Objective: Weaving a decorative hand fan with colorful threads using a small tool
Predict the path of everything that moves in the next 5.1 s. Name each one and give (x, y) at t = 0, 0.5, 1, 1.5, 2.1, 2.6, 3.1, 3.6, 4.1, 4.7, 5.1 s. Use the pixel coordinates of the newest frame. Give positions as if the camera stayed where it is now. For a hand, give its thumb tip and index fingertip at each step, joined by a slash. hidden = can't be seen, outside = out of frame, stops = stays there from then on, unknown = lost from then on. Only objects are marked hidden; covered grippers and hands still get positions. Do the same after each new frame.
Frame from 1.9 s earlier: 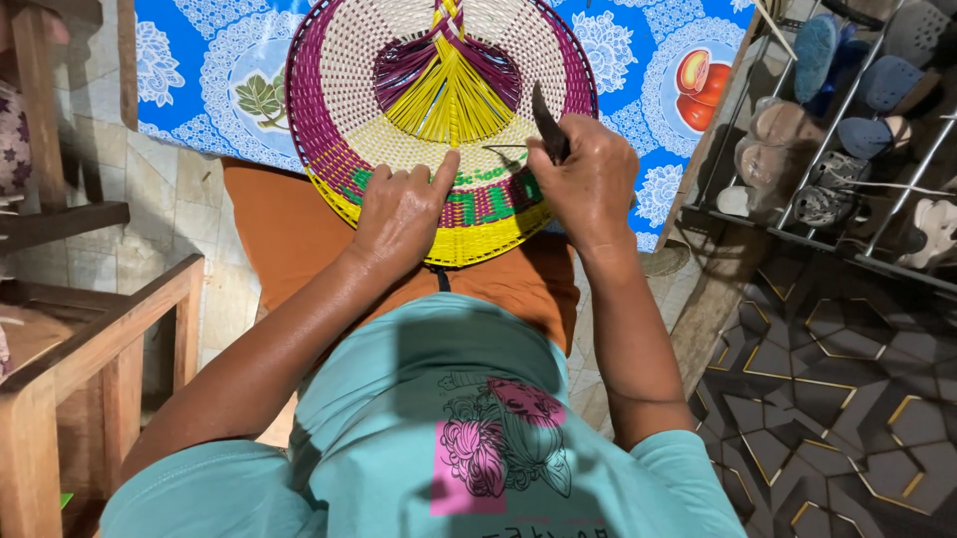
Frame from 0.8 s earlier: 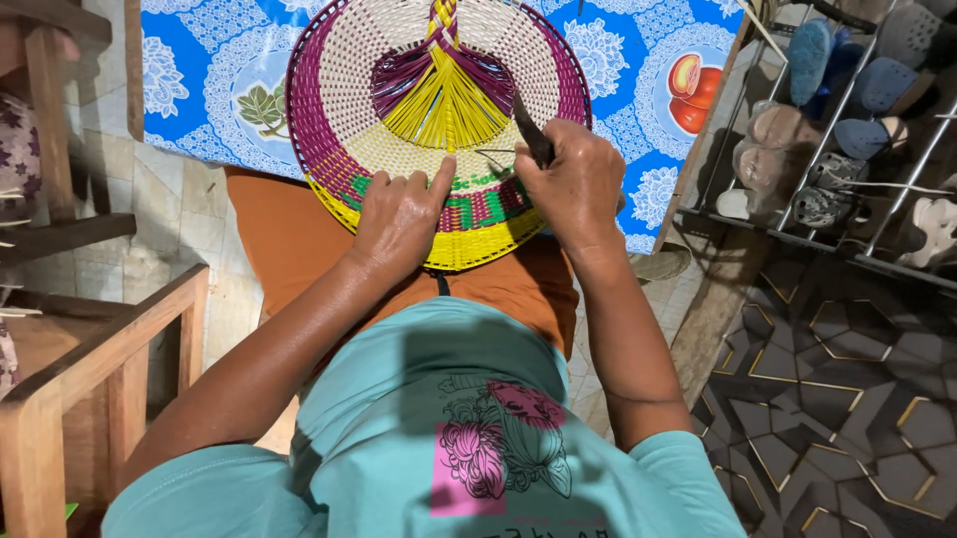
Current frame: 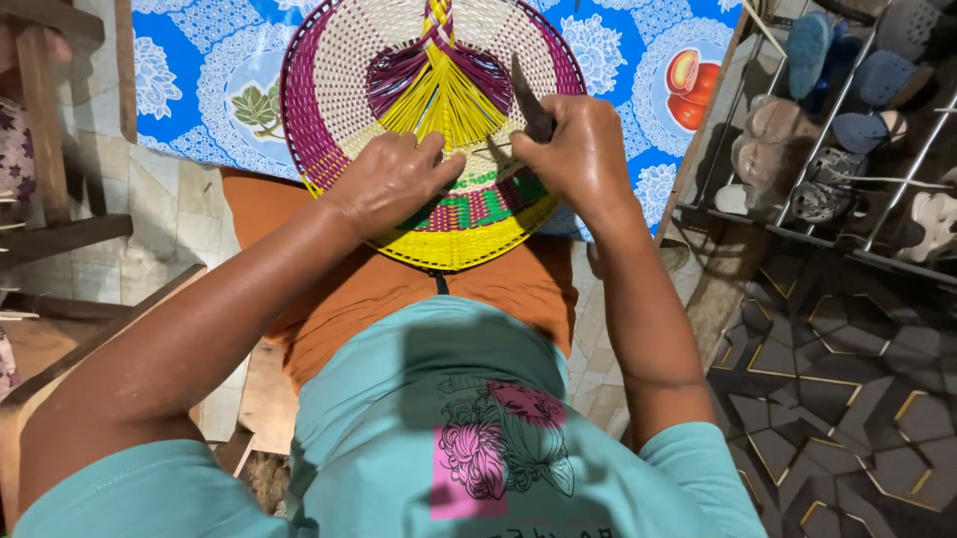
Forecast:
small knife: (534, 114) (530, 120) (547, 92) (544, 100) (547, 104) (498, 127) (494, 128) (507, 131) (509, 182) (482, 189) (480, 190)
short green strand: (490, 146) (488, 148) (498, 141) (487, 145) (484, 146) (465, 152) (437, 162) stops
left hand: (429, 164)/(453, 155) (428, 165)/(451, 156) (431, 165)/(451, 156) (426, 159)/(448, 156) (451, 162)/(437, 153) (441, 159)/(427, 160) (414, 192)/(401, 197) (432, 166)/(414, 190) (420, 170)/(416, 187) (419, 178)/(418, 186) (418, 189)/(414, 186)
right hand: (520, 137)/(546, 154) (521, 138)/(548, 158) (531, 132)/(553, 132) (524, 133)/(552, 136) (514, 136)/(546, 146) (486, 155)/(500, 151) (463, 154)/(499, 160) (493, 147)/(510, 154) (515, 174)/(499, 151) (504, 190)/(475, 166) (507, 196)/(480, 182)

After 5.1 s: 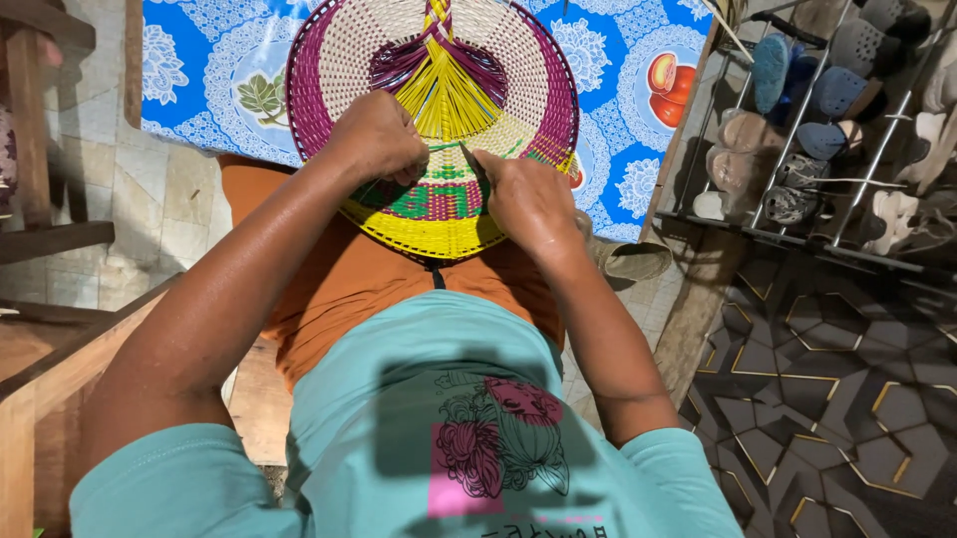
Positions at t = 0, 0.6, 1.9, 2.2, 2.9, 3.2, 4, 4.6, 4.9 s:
small knife: (480, 175) (468, 166) (674, 59) (603, 31) outside outside outside outside outside
short green strand: (444, 145) hidden (623, 12) outside hidden hidden hidden hidden hidden
left hand: (421, 173)/(418, 168) (462, 205)/(457, 212) (432, 88)/(418, 94) (415, 92)/(406, 98) (436, 79)/(426, 66) (483, 58)/(475, 55) outside outside outside
right hand: (506, 180)/(479, 168) (484, 176)/(479, 166) (638, 31)/(637, 46) outside outside outside outside outside outside

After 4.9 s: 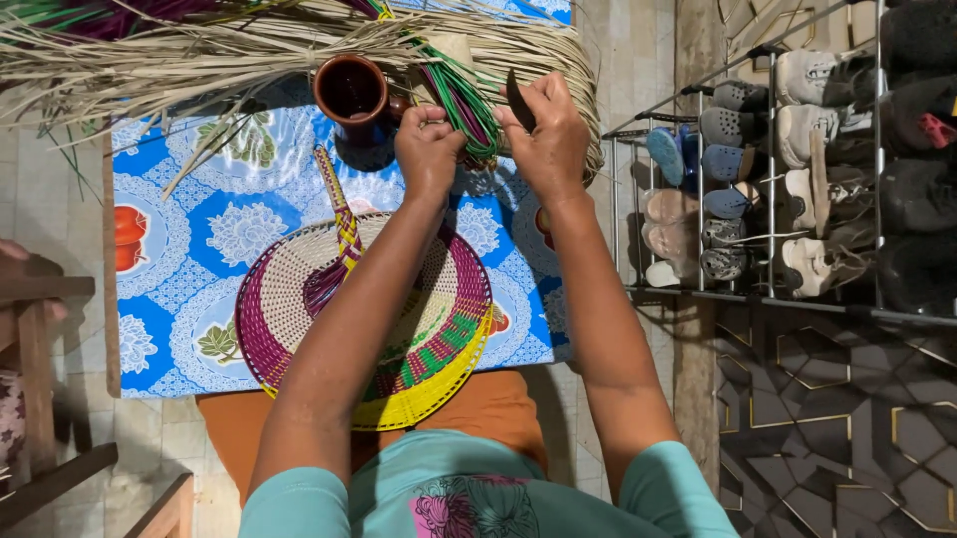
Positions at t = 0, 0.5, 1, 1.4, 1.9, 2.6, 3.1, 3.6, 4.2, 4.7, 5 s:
small knife: (523, 111) (533, 113) (563, 106) (528, 123) (626, 204) (677, 407) (553, 459) (364, 412) (349, 416) (412, 386) (475, 372)
long green strand: (490, 102) (496, 72) (510, 94) (493, 105) (569, 157) hidden hidden (332, 431) (381, 419) (352, 410) (324, 398)
left hand: (461, 135)/(444, 117) (463, 135)/(446, 118) (463, 136)/(446, 119) (464, 136)/(447, 120) (465, 119)/(444, 107) (557, 296)/(579, 266) (378, 378)/(378, 371) (299, 431)/(301, 429) (347, 454)/(350, 455) (297, 422)/(297, 416) (172, 425)/(177, 420)
right hand: (497, 109)/(509, 98) (499, 116)/(503, 115) (537, 109)/(526, 92) (497, 123)/(506, 126) (595, 201)/(607, 211) (653, 386)/(653, 390) (563, 446)/(523, 411) (367, 427)/(366, 426) (350, 435)/(383, 462) (412, 383)/(437, 425) (467, 359)/(482, 402)

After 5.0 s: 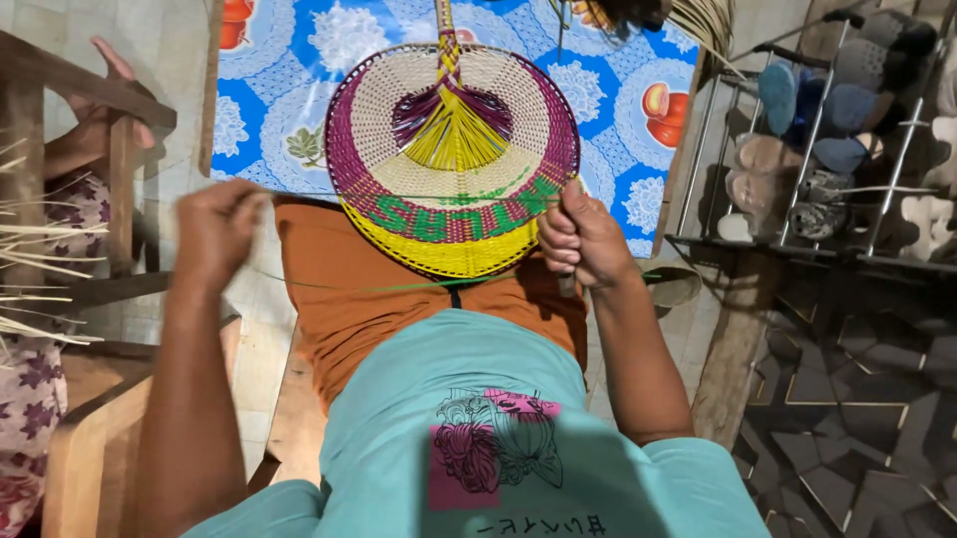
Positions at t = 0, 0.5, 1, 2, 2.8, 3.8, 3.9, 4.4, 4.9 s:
small knife: (573, 194) (489, 175) (521, 184) (453, 200) (541, 179) (473, 195) (473, 199) (558, 215) (528, 198)
long green strand: (411, 197) (233, 245) (443, 198) (503, 253) (419, 173) (447, 203) (448, 208) (451, 171) (425, 110)
left hand: (263, 200)/(267, 196) (478, 208)/(486, 196) (384, 198)/(382, 198) (426, 211)/(438, 201) (309, 168)/(309, 171) (433, 208)/(436, 207) (442, 209)/(439, 211) (392, 163)/(380, 147) (493, 213)/(489, 208)
right hand: (569, 178)/(571, 229) (489, 183)/(507, 233) (526, 185)/(539, 236) (453, 215)/(457, 235) (556, 155)/(551, 215) (457, 207)/(445, 199) (465, 220)/(459, 223) (537, 185)/(530, 191) (494, 192)/(477, 183)

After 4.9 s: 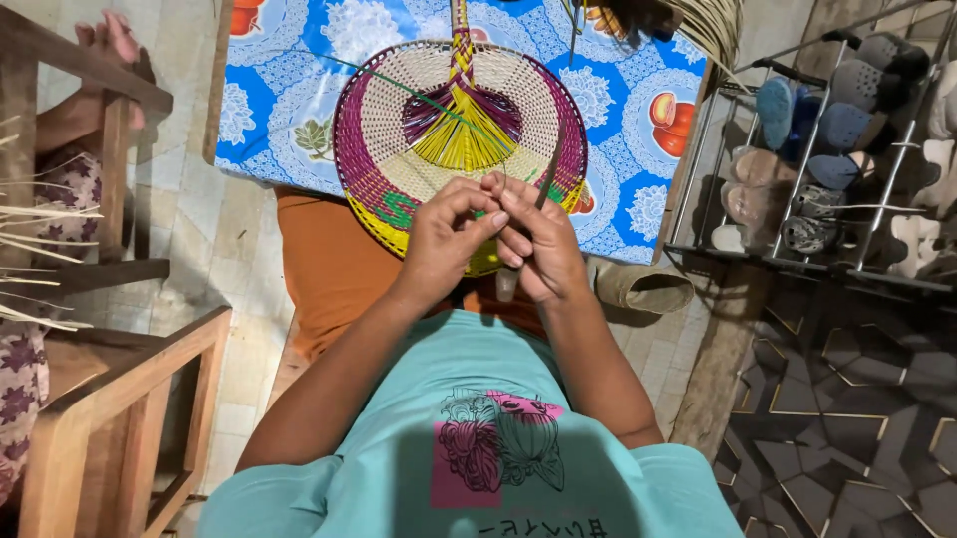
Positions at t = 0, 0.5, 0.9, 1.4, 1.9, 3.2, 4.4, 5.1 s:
small knife: (538, 202) (662, 190) (518, 278) (507, 236) (496, 190) (500, 228) (498, 205) (546, 203)
long green strand: (441, 109) (444, 262) (494, 173) (489, 175) (474, 211) (491, 216) (510, 222) (424, 203)
left hand: (504, 215)/(501, 210) (420, 213)/(419, 211) (424, 175)/(424, 183) (430, 170)/(436, 170) (454, 216)/(452, 218) (479, 226)/(477, 231) (486, 232)/(481, 232) (302, 191)/(302, 193)
right hand: (505, 194)/(488, 185) (718, 155)/(653, 160) (540, 283)/(555, 309) (593, 305)/(568, 283) (495, 200)/(513, 246) (503, 209)/(531, 259) (493, 218)/(501, 260) (548, 199)/(548, 250)

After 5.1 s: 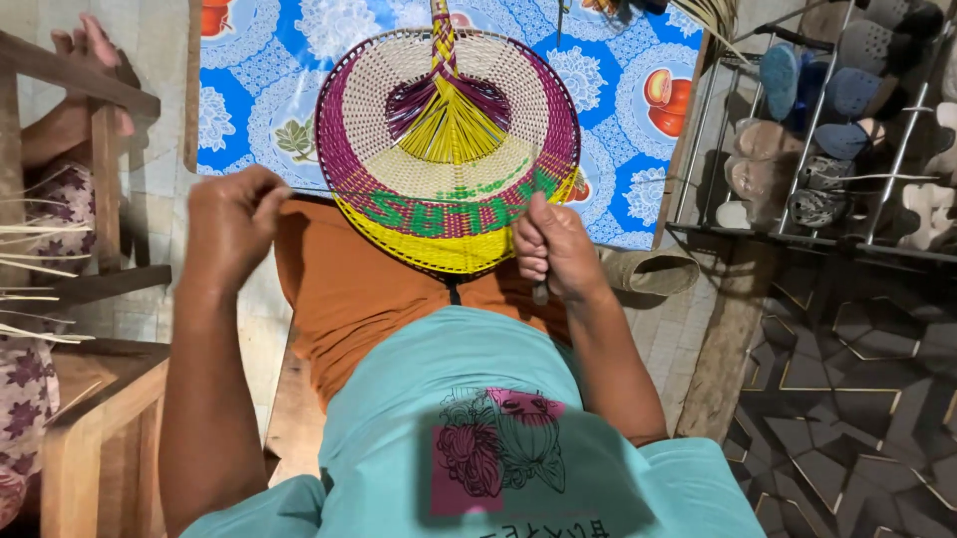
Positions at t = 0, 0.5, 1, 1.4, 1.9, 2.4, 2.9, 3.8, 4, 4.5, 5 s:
small knife: (537, 194) (494, 185) (541, 190) (547, 187) (469, 190) (561, 176) (494, 173) (491, 208) (487, 189) (540, 175) (493, 182)
long green strand: (411, 200) (484, 204) (440, 195) (427, 142) (463, 202) (411, 172) (483, 198) (466, 201) (495, 202) (458, 195) (480, 209)
left hand: (286, 194)/(286, 196) (484, 216)/(483, 218) (327, 197)/(318, 202) (335, 172)/(327, 179) (457, 201)/(456, 210) (233, 172)/(235, 196) (484, 210)/(488, 196) (445, 185)/(450, 191) (479, 204)/(475, 196) (378, 203)/(387, 203) (479, 220)/(484, 216)
right hand: (539, 190)/(541, 243) (494, 190)/(504, 244) (546, 179)/(543, 233) (599, 156)/(541, 204) (468, 187)/(474, 238) (568, 152)/(563, 204) (492, 183)/(497, 228) (506, 185)/(486, 234) (485, 181)/(484, 232) (550, 164)/(544, 215) (489, 192)/(495, 235)

